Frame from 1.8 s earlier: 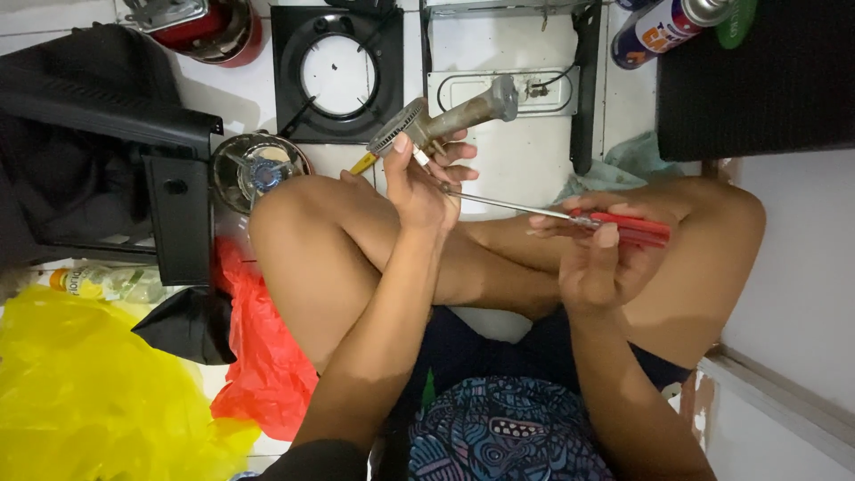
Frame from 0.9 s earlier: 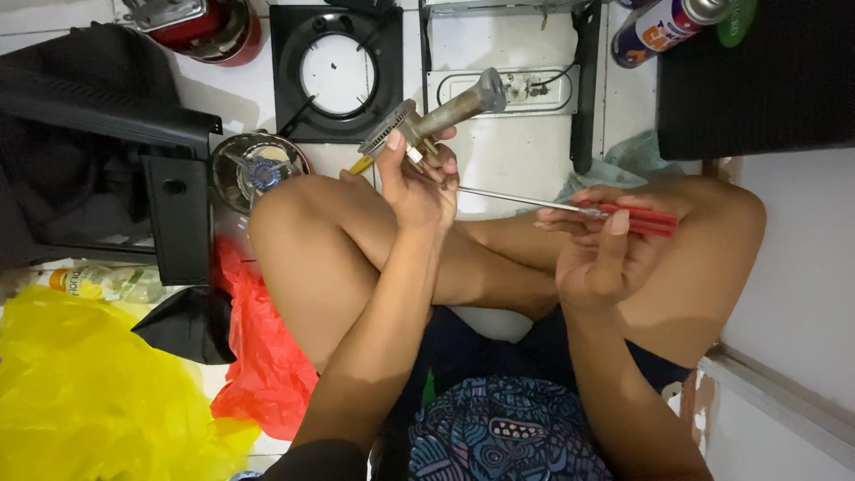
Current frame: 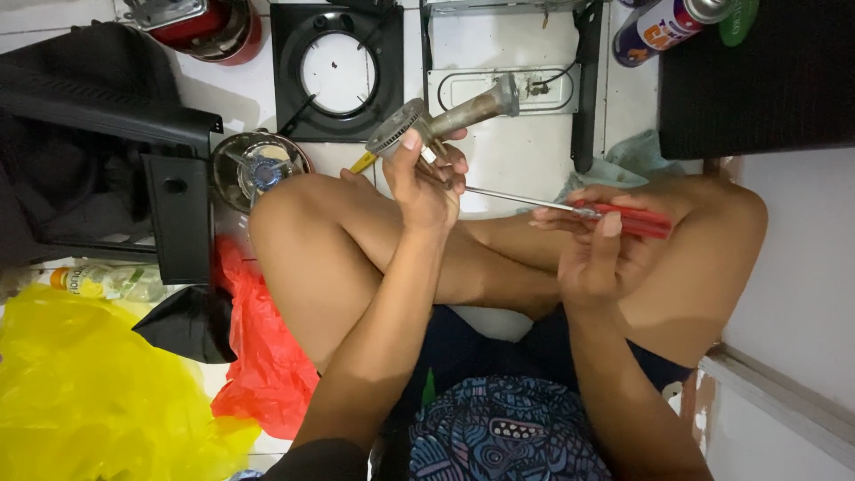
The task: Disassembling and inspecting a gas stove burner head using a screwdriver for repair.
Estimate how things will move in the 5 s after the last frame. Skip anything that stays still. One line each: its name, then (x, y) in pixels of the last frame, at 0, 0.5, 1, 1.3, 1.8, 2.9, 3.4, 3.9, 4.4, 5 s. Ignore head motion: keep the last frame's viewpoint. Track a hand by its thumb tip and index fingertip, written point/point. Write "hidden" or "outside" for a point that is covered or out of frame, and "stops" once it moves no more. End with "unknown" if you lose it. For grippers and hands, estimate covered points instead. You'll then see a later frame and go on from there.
gray metal burner head with tube: (438, 124) (445, 126) (452, 127) (457, 130) (467, 136) (465, 138) (465, 131) (462, 128) (454, 121) (467, 128)
red-handled screwdriver: (564, 208) (553, 214) (544, 218) (538, 215) (531, 219) (518, 204) (535, 212) (540, 219) (555, 218) (545, 192)
left hand: (406, 131)/(434, 129) (421, 126)/(432, 125) (432, 126)/(440, 126) (441, 135)/(447, 123) (446, 139)/(455, 126) (448, 141)/(454, 127) (449, 137)/(454, 121) (445, 133)/(454, 117) (434, 126)/(447, 114) (442, 118)/(450, 134)
right hand: (617, 214)/(627, 196) (590, 223)/(599, 213) (560, 234)/(586, 213) (561, 244)/(573, 207) (544, 242)/(556, 213) (525, 223)/(539, 196) (553, 226)/(570, 201) (572, 247)/(566, 218) (590, 247)/(586, 233) (573, 222)/(562, 221)

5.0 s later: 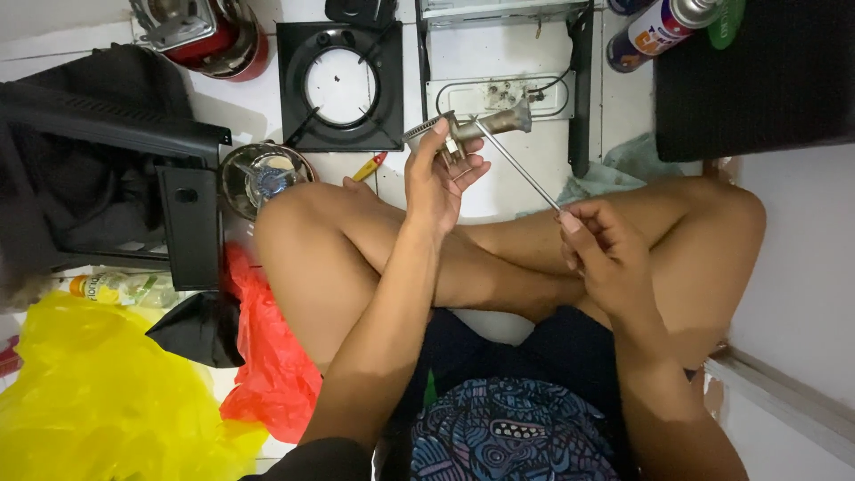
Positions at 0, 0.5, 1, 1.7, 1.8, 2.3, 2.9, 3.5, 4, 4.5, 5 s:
gray metal burner head with tube: (464, 131) (471, 132) (489, 137) (492, 141) stops
red-handled screwdriver: (541, 191) (553, 191) (589, 200) (596, 191) (595, 191) (596, 191) (592, 192) (586, 190) (589, 189) (585, 188) (584, 183)
left hand: (439, 122)/(448, 137) (439, 126)/(459, 136) (430, 130)/(477, 129) (438, 133)/(482, 131) (440, 135)/(485, 130) (443, 137)/(485, 131) stops
right hand: (568, 220)/(559, 219) (582, 220)/(571, 217) (612, 222)/(614, 207) (630, 215)/(644, 191) (628, 212)/(642, 188) (625, 214)/(641, 188) (625, 219)/(641, 185) (618, 218)/(635, 189) (622, 218)/(638, 186) (616, 212)/(635, 185) (617, 196)/(630, 179)

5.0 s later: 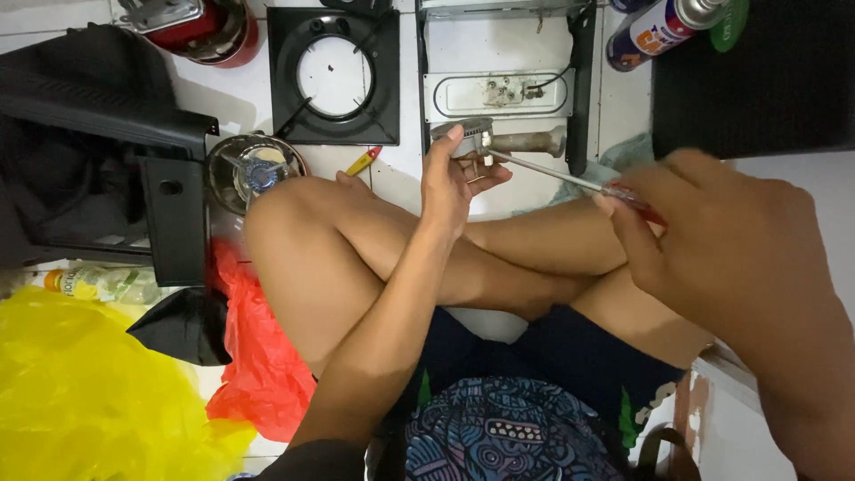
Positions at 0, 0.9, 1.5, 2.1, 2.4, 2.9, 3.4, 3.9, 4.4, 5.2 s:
gray metal burner head with tube: (497, 143) (492, 142) (493, 145) (497, 146) (503, 136) (510, 142) (510, 144) (502, 138) (486, 128) (471, 130)
red-handled screwdriver: (590, 186) (577, 194) (579, 192) (573, 200) (581, 191) (585, 195) (583, 196) (581, 204) (575, 198) (570, 207)
left hand: (452, 133)/(486, 133) (444, 138)/(482, 133) (446, 139)/(486, 135) (448, 139)/(488, 136) (485, 166)/(491, 126) (494, 168)/(499, 138) (499, 175)/(495, 137) (483, 171)/(487, 129) (438, 134)/(470, 113) (437, 142)/(455, 119)
right hand: (625, 200)/(638, 183) (587, 215)/(620, 165) (593, 199)/(618, 191) (591, 219)/(609, 198) (608, 209)/(632, 197) (608, 218)/(637, 208) (613, 217)/(645, 222) (616, 228)/(635, 221) (603, 229)/(613, 213) (604, 218)/(605, 229)

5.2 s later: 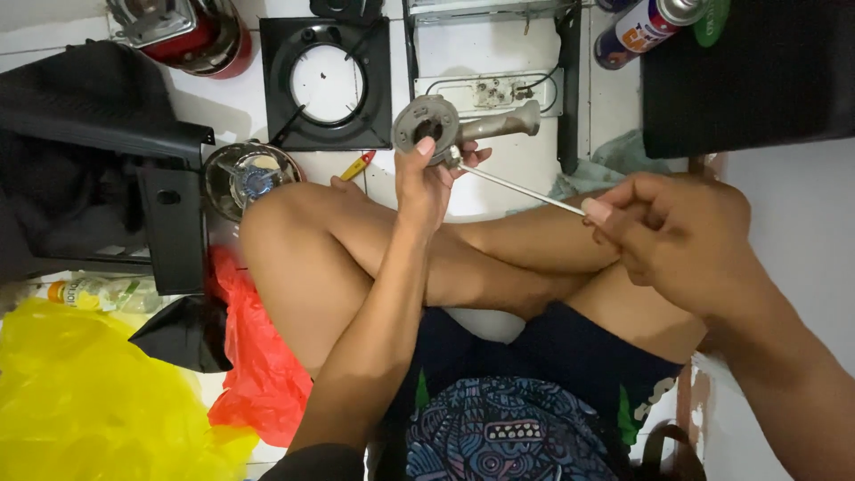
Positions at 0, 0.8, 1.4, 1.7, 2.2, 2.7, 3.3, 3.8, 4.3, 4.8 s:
gray metal burner head with tube: (462, 131) (500, 157) (513, 158) (521, 153) (520, 160) (492, 153) (452, 143) stops
red-handled screwdriver: (561, 204) (525, 177) (534, 134) (550, 139) (515, 155) (536, 143) (517, 235) (506, 239) (503, 239) (496, 238)
left hand: (429, 144)/(447, 121) (416, 131)/(488, 132) (456, 161)/(485, 128) (476, 164)/(467, 98) (474, 177)/(483, 116) (461, 159)/(457, 103) (433, 139)/(423, 95) (415, 130)/(417, 88) (428, 133)/(422, 83) (419, 126)/(424, 87)
right hand: (595, 215)/(597, 226) (500, 217)/(517, 203) (505, 192)/(504, 196) (517, 190)/(518, 190) (497, 200)/(504, 195) (508, 189)/(506, 191) (530, 269)/(525, 251) (519, 274)/(524, 252) (517, 274)/(524, 252) (510, 269)/(518, 251)

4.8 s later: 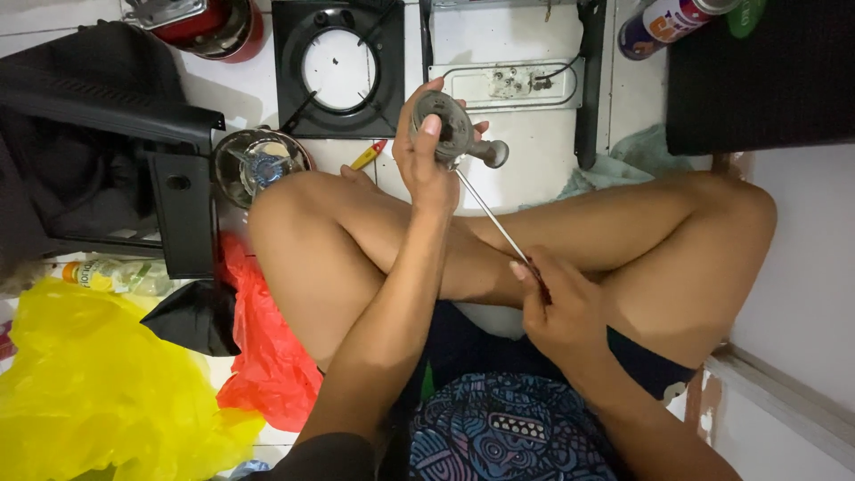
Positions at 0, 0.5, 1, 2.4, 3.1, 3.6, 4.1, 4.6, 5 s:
red-handled screwdriver: (508, 238) (507, 243) (505, 235) (489, 242) (486, 243) (486, 243) (490, 243) (483, 241) (483, 241)
left hand: (433, 121)/(439, 81) (444, 121)/(445, 80) (422, 125)/(435, 84) (422, 130)/(436, 88) (420, 131)/(432, 87) (420, 132)/(434, 88) (418, 133)/(433, 91) (415, 127)/(425, 85) (416, 126)/(428, 83)
right hand: (521, 269)/(531, 252) (533, 260)/(510, 266) (521, 262)/(522, 240) (498, 267)/(484, 266) (498, 265)/(478, 265) (500, 265)/(479, 264) (497, 268)/(484, 262) (493, 257)/(476, 256) (495, 257)/(475, 260)

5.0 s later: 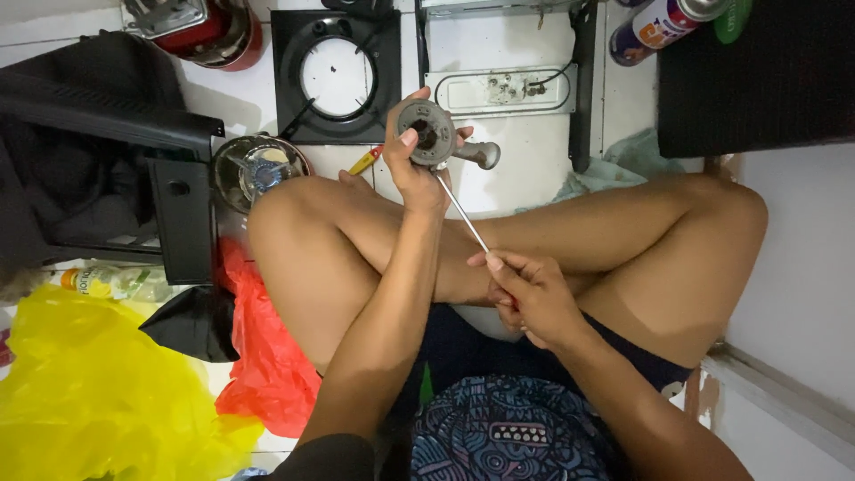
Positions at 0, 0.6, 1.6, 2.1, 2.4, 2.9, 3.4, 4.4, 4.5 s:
gray metal burner head with tube: (446, 143) (439, 139) (442, 142) (440, 143) (424, 140) (419, 132) (432, 153) (466, 166) (473, 167)
red-handled screwdriver: (481, 243) (482, 239) (479, 246) (478, 249) (468, 250) (486, 208) (499, 178) hidden hidden
left hand: (413, 130)/(425, 88) (400, 131)/(413, 89) (408, 134)/(416, 88) (403, 133)/(417, 90) (367, 133)/(389, 87) (351, 105)/(383, 81) (370, 120)/(413, 92) (428, 124)/(443, 126) (453, 130)/(449, 127)
right hand: (493, 258)/(473, 261) (488, 261)/(475, 256) (468, 270)/(486, 294) (467, 270)/(483, 293) (453, 271)/(481, 294) (501, 224)/(510, 206) (512, 186)/(507, 182) (508, 205)/(508, 180) (509, 198)/(507, 179)

